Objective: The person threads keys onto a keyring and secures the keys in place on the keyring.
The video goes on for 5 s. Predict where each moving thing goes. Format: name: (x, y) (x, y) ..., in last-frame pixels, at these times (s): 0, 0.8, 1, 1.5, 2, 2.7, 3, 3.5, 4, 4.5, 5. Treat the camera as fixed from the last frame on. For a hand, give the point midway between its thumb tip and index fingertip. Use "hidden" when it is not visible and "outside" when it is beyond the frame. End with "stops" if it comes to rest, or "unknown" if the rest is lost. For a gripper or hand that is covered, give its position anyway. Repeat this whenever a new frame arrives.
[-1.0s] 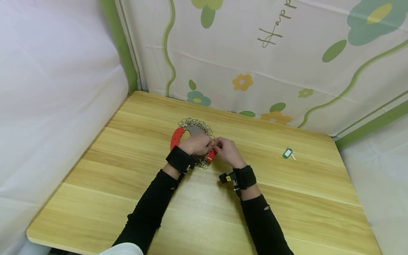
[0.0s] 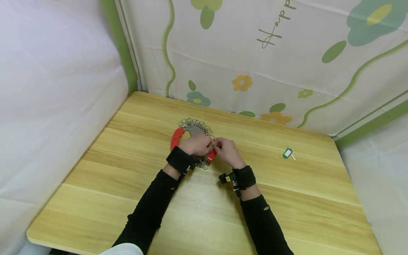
key with red tag: (212, 155) (211, 155) (211, 154) (211, 155) (211, 155) (212, 155) (213, 156) (220, 166) (220, 169) (224, 167) (224, 167)
left hand: (209, 150) (207, 149) (209, 148) (208, 149) (207, 149) (209, 150) (209, 150) (207, 148) (202, 148) (199, 156) (203, 163)
right hand: (214, 148) (213, 148) (213, 147) (214, 147) (213, 148) (214, 147) (214, 148) (216, 159) (215, 163) (228, 158) (278, 147)

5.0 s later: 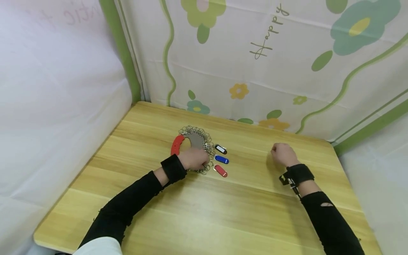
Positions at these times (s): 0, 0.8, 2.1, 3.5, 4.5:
key with green tag: (285, 158) (284, 157) (249, 145) (211, 164) (210, 163)
left hand: (201, 167) (204, 167) (205, 160) (203, 154) (199, 157)
right hand: (274, 152) (290, 152) (252, 140) (205, 160) (204, 158)

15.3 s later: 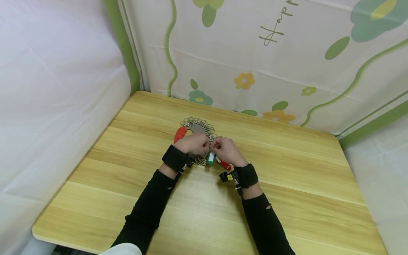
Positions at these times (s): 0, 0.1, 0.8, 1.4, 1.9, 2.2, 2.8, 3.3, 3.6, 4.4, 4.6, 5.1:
key with green tag: (212, 157) (212, 157) (211, 157) (211, 156) (211, 156) (211, 156) (211, 157) (211, 155) (211, 156) (211, 160) (216, 166) (220, 173)
right hand: (211, 150) (211, 150) (210, 150) (211, 150) (211, 150) (211, 149) (210, 150) (211, 149) (211, 149) (210, 154) (214, 159) (215, 167)

